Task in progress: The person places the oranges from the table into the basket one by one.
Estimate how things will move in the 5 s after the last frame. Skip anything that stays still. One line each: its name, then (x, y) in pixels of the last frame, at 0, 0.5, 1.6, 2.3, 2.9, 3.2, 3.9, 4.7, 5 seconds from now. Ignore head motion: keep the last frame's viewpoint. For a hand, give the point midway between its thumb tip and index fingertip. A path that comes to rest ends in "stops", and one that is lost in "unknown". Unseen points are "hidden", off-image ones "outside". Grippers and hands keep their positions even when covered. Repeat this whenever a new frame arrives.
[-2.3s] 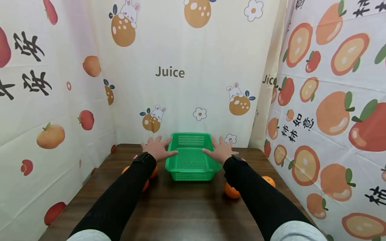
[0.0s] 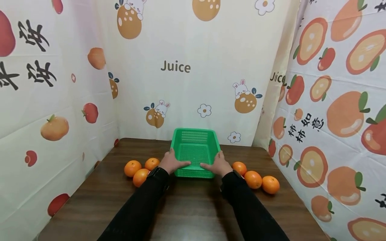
right hand: (210, 159) (210, 160) (211, 159) (211, 159) (213, 162) (218, 163) (226, 175) (228, 187) (228, 188)

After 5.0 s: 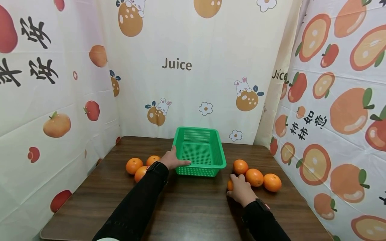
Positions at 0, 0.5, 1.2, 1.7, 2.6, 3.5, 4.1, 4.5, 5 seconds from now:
orange: (233, 185) (233, 185) (232, 186) (232, 185) (232, 175) (228, 167) (223, 162) (220, 160) (219, 160)
right hand: (229, 186) (232, 187) (229, 186) (229, 185) (229, 176) (225, 166) (220, 161) (216, 159) (215, 159)

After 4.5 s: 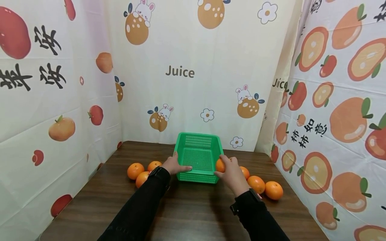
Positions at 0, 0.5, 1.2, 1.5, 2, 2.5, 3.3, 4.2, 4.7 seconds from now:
orange: (221, 165) (220, 165) (218, 165) (217, 163) (215, 161) (212, 161) (210, 163) stops
right hand: (217, 164) (216, 164) (216, 163) (215, 161) (213, 159) (209, 160) (205, 163) stops

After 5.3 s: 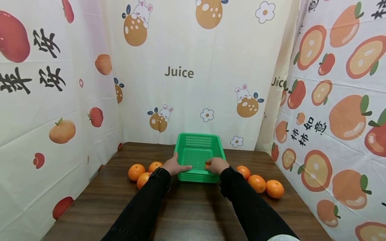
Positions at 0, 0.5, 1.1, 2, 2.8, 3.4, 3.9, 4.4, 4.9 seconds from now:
right hand: (206, 167) (206, 169) (208, 169) (206, 164) (214, 163) (216, 165) (230, 164) (235, 169) (236, 173)

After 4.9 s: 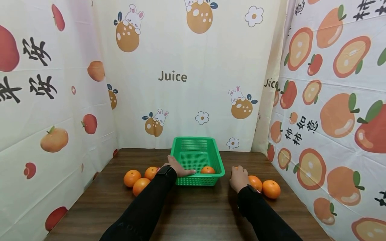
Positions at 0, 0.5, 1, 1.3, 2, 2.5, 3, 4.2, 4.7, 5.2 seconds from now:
orange: hidden hidden (225, 181) hidden hidden hidden (221, 191) (222, 197) (220, 196) (216, 189)
right hand: (232, 175) (231, 176) (223, 185) (223, 186) (221, 193) (219, 196) (219, 198) (220, 200) (217, 200) (212, 194)

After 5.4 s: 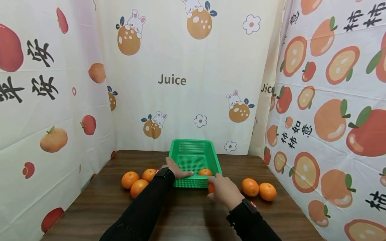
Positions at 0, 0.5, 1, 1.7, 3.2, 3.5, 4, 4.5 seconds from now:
orange: (212, 188) (211, 182) (209, 178) (208, 172) (211, 160) (210, 160) (208, 158) (207, 156)
right hand: (208, 194) (206, 185) (206, 179) (205, 171) (207, 160) (207, 159) (205, 157) (204, 156)

